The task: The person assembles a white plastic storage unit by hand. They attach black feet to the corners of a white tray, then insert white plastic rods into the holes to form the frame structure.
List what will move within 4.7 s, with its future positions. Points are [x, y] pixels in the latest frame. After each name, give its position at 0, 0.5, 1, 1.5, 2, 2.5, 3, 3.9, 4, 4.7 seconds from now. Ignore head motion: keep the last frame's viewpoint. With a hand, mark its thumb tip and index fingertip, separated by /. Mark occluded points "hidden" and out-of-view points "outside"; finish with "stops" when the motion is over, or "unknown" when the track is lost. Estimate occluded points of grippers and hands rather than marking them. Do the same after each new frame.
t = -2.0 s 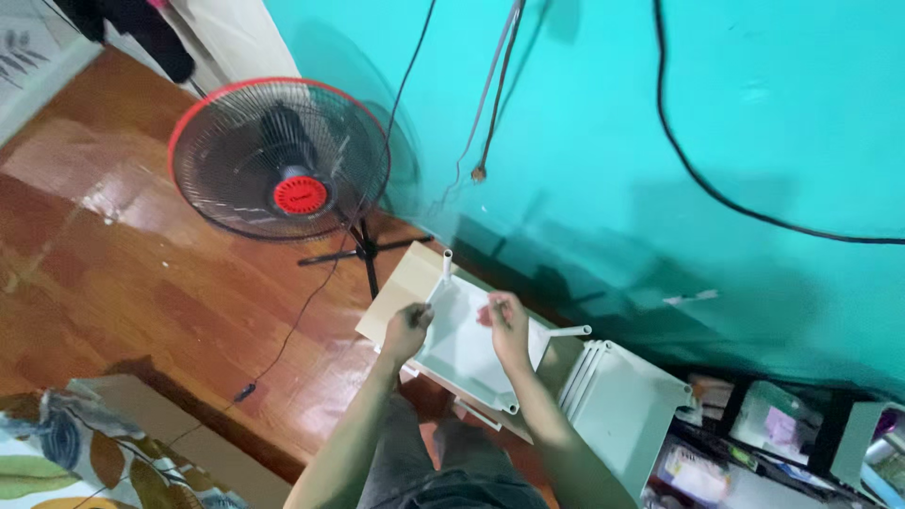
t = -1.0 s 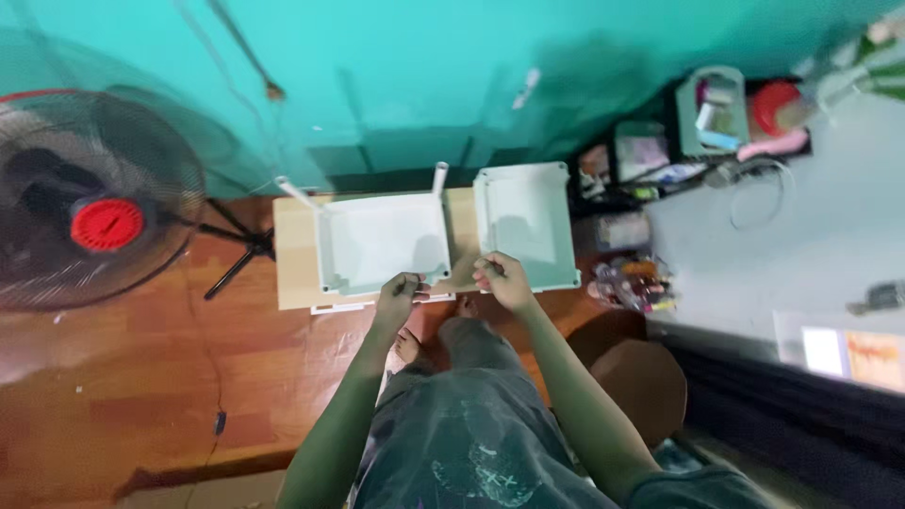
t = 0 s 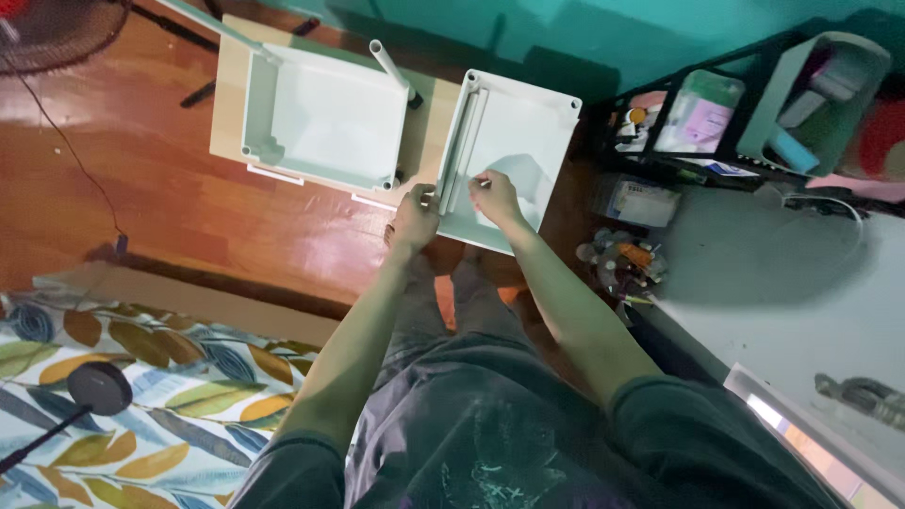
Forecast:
white plastic rod: [467, 150] [466, 147] [493, 150] [379, 181] [301, 192] [276, 194] [265, 195] [300, 184] [310, 178] [445, 180]
left hand: [435, 196]/[430, 188] [433, 195]/[427, 191] [397, 199]/[401, 182] [307, 205]/[315, 179] [179, 262]/[191, 230] [141, 270]/[156, 253] [118, 271]/[142, 253] [125, 245]/[154, 237] [140, 234]/[168, 224] [349, 178]/[369, 178]
right hand: [472, 182]/[473, 185] [450, 177]/[463, 180] [471, 183]/[475, 186] [411, 224]/[414, 210] [309, 229]/[313, 216] [285, 225]/[285, 216] [267, 225]/[270, 220] [303, 196]/[310, 202] [327, 185]/[331, 191] [468, 203]/[455, 196]

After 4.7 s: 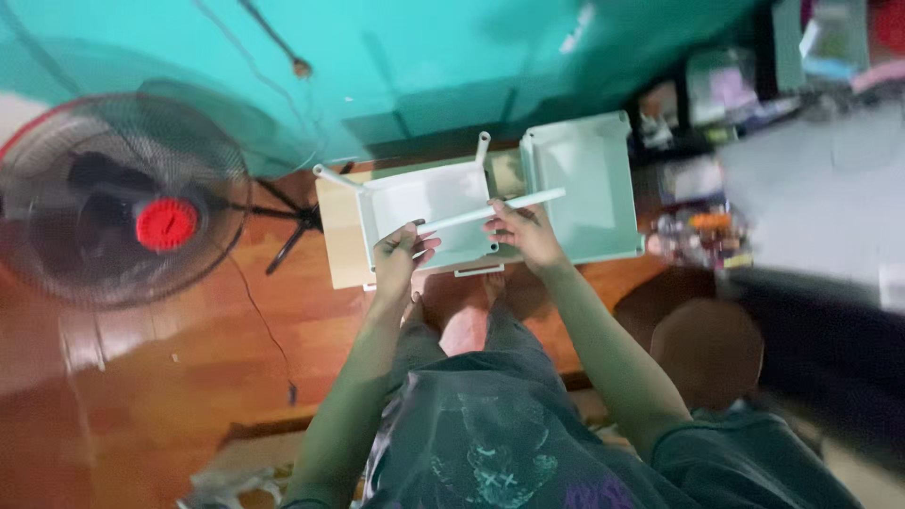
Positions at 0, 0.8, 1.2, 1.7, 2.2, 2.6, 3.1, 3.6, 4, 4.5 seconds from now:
white plastic rod: [484, 213] [521, 243] [507, 226] [495, 224] [494, 226] [486, 227] [481, 223] [483, 224] [489, 220] [495, 225]
left hand: [412, 227]/[425, 225] [470, 250]/[470, 219] [465, 240]/[472, 220] stops
right hand: [500, 205]/[490, 207] [519, 242]/[522, 243] [502, 230]/[507, 226] [488, 224]/[499, 217] [505, 220]/[486, 232] [497, 215]/[489, 231] [481, 222]/[476, 234] [485, 225]/[474, 238] [509, 208]/[493, 224] [523, 219]/[505, 227]

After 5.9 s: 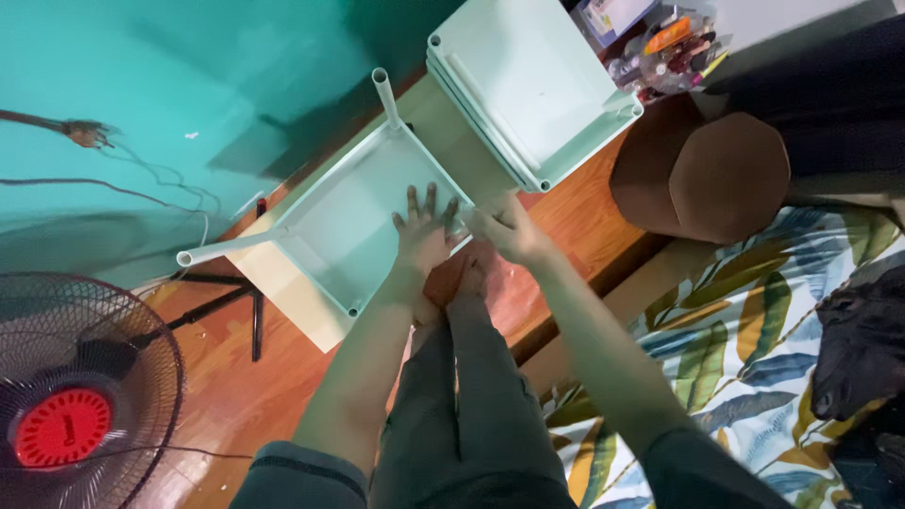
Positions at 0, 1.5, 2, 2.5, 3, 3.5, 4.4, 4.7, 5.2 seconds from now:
white plastic rod: [468, 215] [484, 211] [490, 216] [524, 212] stops
white plastic rod: [493, 115] [493, 115] [493, 115] [493, 115] [493, 115] [493, 115] [493, 115] [493, 115] [530, 107]
left hand: [459, 236]/[455, 199] [460, 241]/[456, 203] [464, 238]/[459, 200] [445, 239]/[431, 209] [467, 266]/[480, 260] [552, 228]/[556, 230] [577, 159]/[580, 150] [565, 138]/[569, 135] [546, 148]/[549, 143]
right hand: [468, 215]/[489, 239] [534, 171]/[516, 192] [518, 182]/[509, 206] [544, 194]/[524, 194] [580, 226]/[572, 214] [669, 185]/[647, 199] [638, 128]/[630, 140] [602, 115]/[602, 119] [567, 123]/[582, 114]

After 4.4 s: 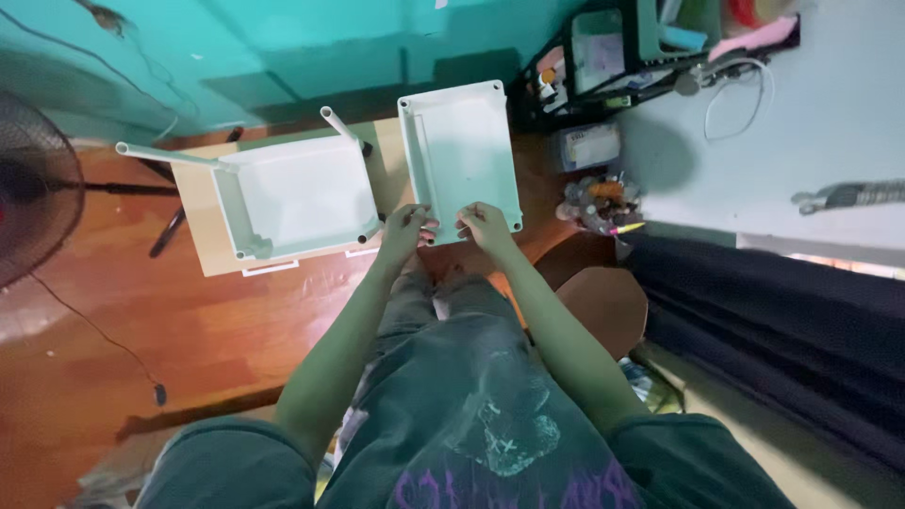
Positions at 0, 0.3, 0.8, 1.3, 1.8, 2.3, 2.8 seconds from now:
white plastic rod: [427, 167] [427, 167] [437, 174] [387, 198] [303, 252] [268, 295] [249, 289]
left hand: [420, 211]/[428, 208] [425, 198]/[431, 199] [415, 199]/[421, 198] [368, 205]/[373, 202] [229, 319]/[234, 307] [171, 400]/[173, 387] [147, 388]/[159, 379]
right hand: [463, 212]/[459, 217] [459, 198]/[460, 201] [439, 193]/[452, 193] [412, 207]/[409, 192] [308, 268]/[304, 251] [250, 322]/[248, 308] [195, 321]/[200, 313]

